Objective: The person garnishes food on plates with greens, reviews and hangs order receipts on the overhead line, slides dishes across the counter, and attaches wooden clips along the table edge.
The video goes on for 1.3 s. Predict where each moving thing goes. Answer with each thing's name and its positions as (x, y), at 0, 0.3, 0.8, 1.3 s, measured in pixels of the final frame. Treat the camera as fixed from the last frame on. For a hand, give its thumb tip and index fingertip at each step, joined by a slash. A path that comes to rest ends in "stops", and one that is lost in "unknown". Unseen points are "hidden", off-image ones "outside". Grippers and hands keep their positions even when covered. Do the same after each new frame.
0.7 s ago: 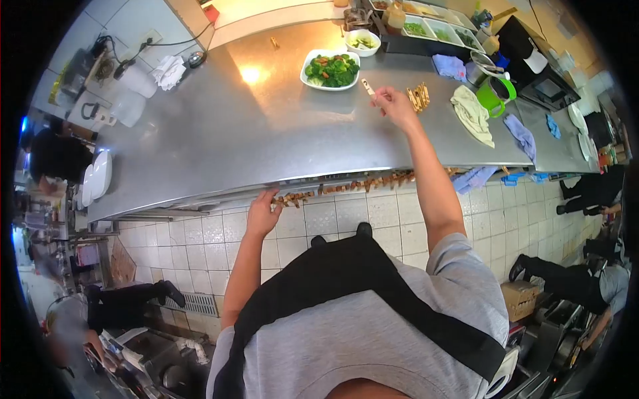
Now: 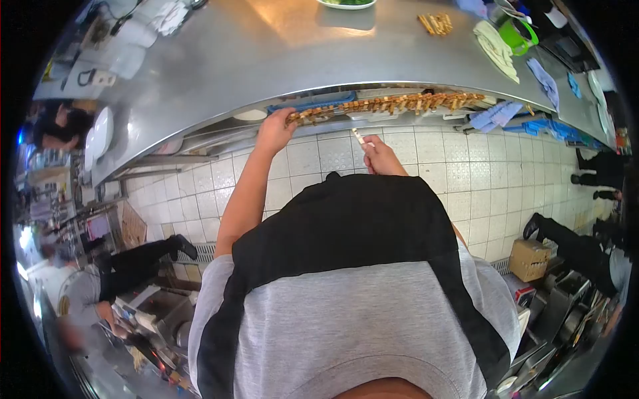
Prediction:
wooden clip: (359, 138) (329, 126) (318, 123) (310, 123)
right hand: (362, 146)/(362, 144) (333, 133)/(333, 133) (322, 130)/(324, 132) (317, 132)/(318, 134)

